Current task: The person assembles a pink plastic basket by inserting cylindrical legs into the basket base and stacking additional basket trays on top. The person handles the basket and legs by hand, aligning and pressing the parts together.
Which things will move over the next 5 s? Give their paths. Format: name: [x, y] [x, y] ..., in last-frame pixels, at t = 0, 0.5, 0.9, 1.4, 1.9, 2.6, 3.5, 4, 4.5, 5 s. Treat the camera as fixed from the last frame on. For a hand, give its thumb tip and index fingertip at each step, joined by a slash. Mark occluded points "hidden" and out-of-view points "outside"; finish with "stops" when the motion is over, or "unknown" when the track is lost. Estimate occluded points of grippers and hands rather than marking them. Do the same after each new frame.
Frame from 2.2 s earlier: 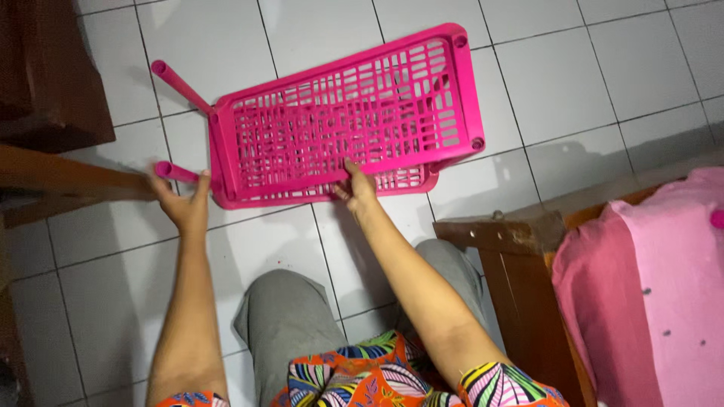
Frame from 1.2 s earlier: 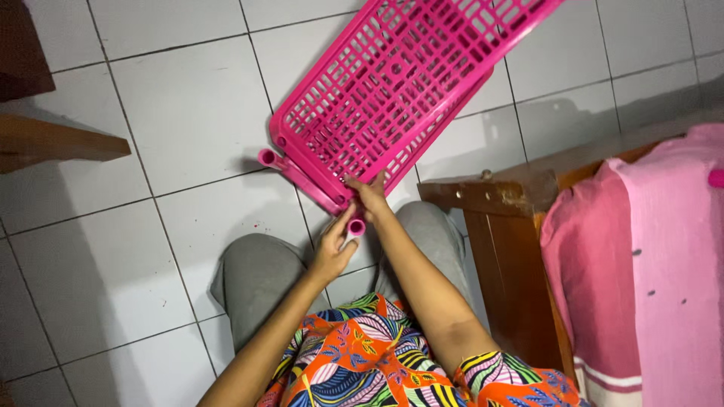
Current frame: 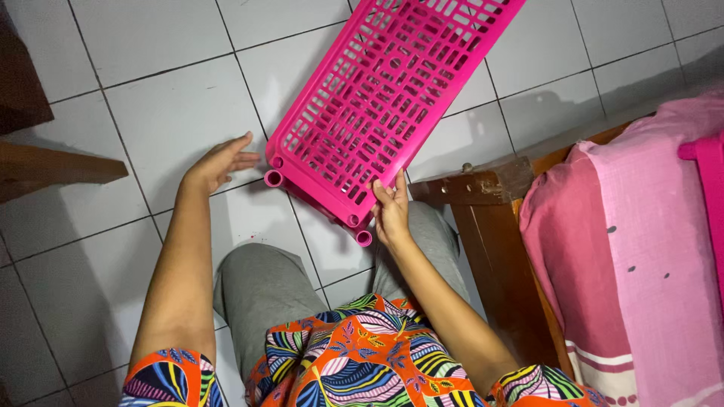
pink perforated basket tray: [390, 90] [388, 88] [385, 86] [386, 81] [389, 90] [386, 90] [383, 87] [382, 89] [381, 90] [370, 79]
pink basket base with legs: [379, 130] [379, 130] [379, 130] [372, 128] [373, 130] [372, 126] [370, 125] [369, 126] [369, 127] [364, 120]
left hand: [249, 133]/[249, 141] [265, 137]/[270, 138] [255, 147]/[264, 127] [274, 158]/[270, 143] [284, 157]/[272, 138] [280, 158]/[275, 139] [263, 152]/[277, 134] [274, 157]/[277, 135] [277, 161]/[280, 157] [275, 148]/[264, 128]
right hand: [377, 182]/[394, 160] [393, 177]/[405, 155] [408, 169]/[410, 151] [405, 168]/[399, 156] [319, 200]/[316, 165] [296, 175]/[281, 146] [302, 179]/[279, 148] [301, 176]/[278, 147] [293, 174]/[274, 148] [315, 197]/[305, 164]

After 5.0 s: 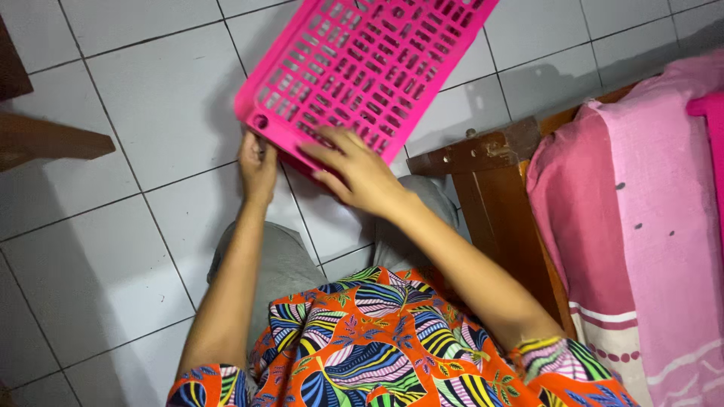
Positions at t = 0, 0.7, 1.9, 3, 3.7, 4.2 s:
pink perforated basket tray: [368, 59] [354, 52] [346, 44] [342, 38] [347, 44] [337, 41]
pink basket base with legs: [362, 104] [373, 102] [353, 93] [335, 95] [335, 95] [328, 97]
left hand: [273, 134]/[262, 115] [311, 192]/[288, 168] [278, 178]/[254, 155] [144, 64]/[165, 71] [174, 85]/[185, 87] [204, 84]/[152, 77]
right hand: [315, 180]/[304, 146] [328, 184]/[312, 171] [274, 177]/[266, 164] [239, 153]/[234, 143] [252, 177]/[247, 161] [363, 99]/[339, 63]

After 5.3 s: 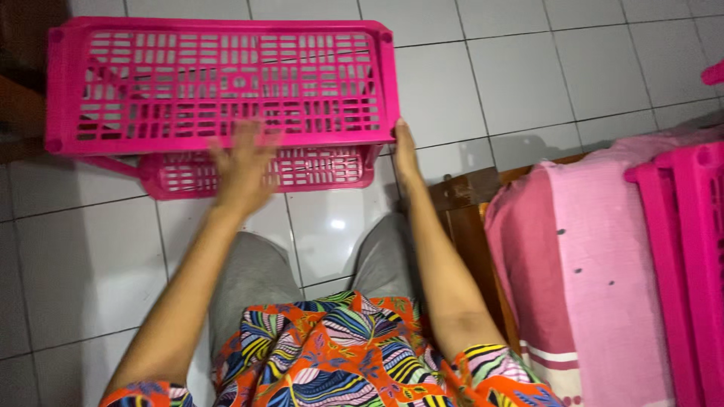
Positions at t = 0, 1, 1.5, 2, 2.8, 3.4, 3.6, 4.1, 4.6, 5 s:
pink perforated basket tray: [226, 86] [250, 107] [263, 111] [264, 114] [258, 107] [257, 103] [252, 108] [249, 117] [253, 105] [246, 105]
pink basket base with legs: [260, 153] [267, 165] [279, 167] [281, 168] [277, 165] [267, 160] [265, 163] [272, 162] [269, 156] [275, 152]
left hand: [266, 178]/[269, 139] [315, 178]/[336, 146] [313, 181]/[336, 152] [313, 186]/[338, 157] [315, 184]/[339, 153] [347, 168]/[334, 155] [353, 127]/[345, 112] [363, 125]/[358, 95] [361, 140]/[356, 105] [261, 194]/[240, 133]
right hand: [401, 120]/[388, 119] [360, 181]/[356, 172] [374, 188]/[358, 173] [382, 189]/[363, 172] [383, 188]/[365, 171] [387, 99]/[386, 71] [374, 105]/[374, 75] [376, 118]/[382, 86] [380, 110]/[385, 84] [356, 152]/[397, 99]

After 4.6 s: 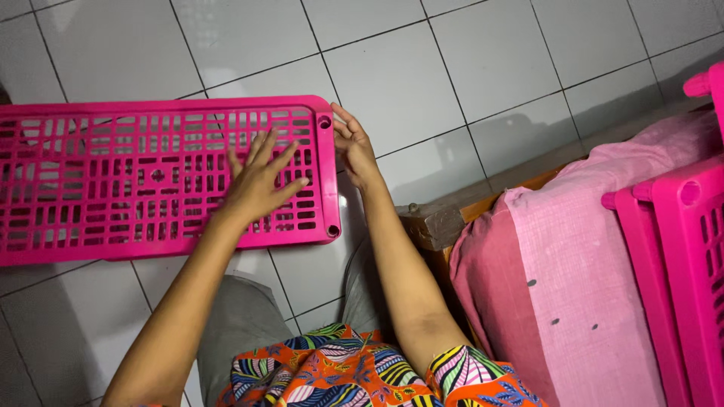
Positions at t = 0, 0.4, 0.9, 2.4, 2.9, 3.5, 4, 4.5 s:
pink perforated basket tray: [158, 176] [150, 178] [198, 182] hidden hidden hidden hidden hidden
pink basket base with legs: [209, 209] [207, 212] [257, 222] hidden hidden hidden hidden hidden
left hand: [305, 184]/[295, 142] [197, 263]/[162, 199] [241, 246]/[213, 206] unknown
right hand: [329, 138]/[332, 105] [299, 202]/[339, 133] [369, 150]/[374, 108] unknown

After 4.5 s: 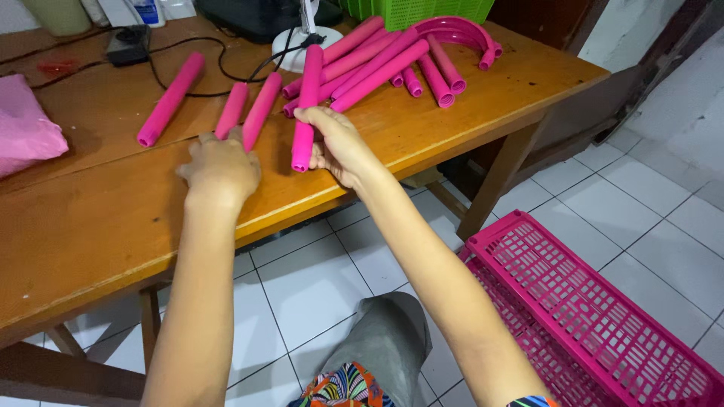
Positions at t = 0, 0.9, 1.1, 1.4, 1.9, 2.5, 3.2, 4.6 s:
bunch of pink tube legs: [260, 119] [318, 127] [278, 132] [202, 139] [85, 98] [43, 98] [206, 111] [538, 258]
pink tube leg: [171, 99] [171, 99] [171, 99] [171, 99] [171, 99] [168, 87] [346, 114] [586, 246]
left hand: [256, 158]/[231, 130] [299, 170]/[317, 165] [281, 158]/[310, 167] [220, 155]/[244, 160] [120, 125]/[144, 133] [83, 111]/[115, 120] [234, 180]/[256, 167] [511, 304]/[513, 291]
right hand: [301, 111]/[302, 122] [340, 140]/[322, 134] [296, 150]/[284, 135] [240, 144]/[231, 148] [213, 150]/[156, 108] [177, 159]/[172, 153] [410, 182]/[398, 161] [548, 275]/[529, 277]

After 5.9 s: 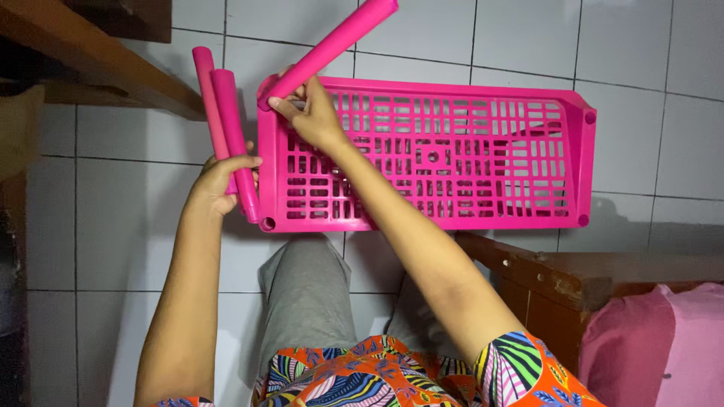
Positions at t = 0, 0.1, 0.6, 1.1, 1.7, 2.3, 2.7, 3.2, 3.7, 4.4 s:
bunch of pink tube legs: [227, 136] [228, 136] [231, 138] [230, 137] [230, 137] [230, 137] [224, 123] [222, 178] [385, 140] [449, 102]
pink tube leg: [330, 50] [326, 45] [273, 69] [245, 78] [236, 67] [237, 69] [241, 61] [217, 32] [197, 41] [197, 41]
left hand: [257, 162]/[252, 145] [256, 163]/[252, 146] [260, 164]/[253, 147] [260, 164]/[254, 147] [262, 164]/[255, 146] [260, 165]/[253, 145] [257, 156]/[247, 141] [276, 211]/[262, 212] [391, 184]/[374, 152] [480, 148]/[463, 125]
right hand: [272, 99]/[283, 74] [270, 101]/[281, 75] [266, 112]/[270, 79] [264, 117]/[257, 81] [268, 122]/[268, 101] [260, 119]/[259, 100] [259, 109]/[262, 91] [246, 90]/[256, 52] [394, 151]/[378, 152] [504, 155]/[506, 135]

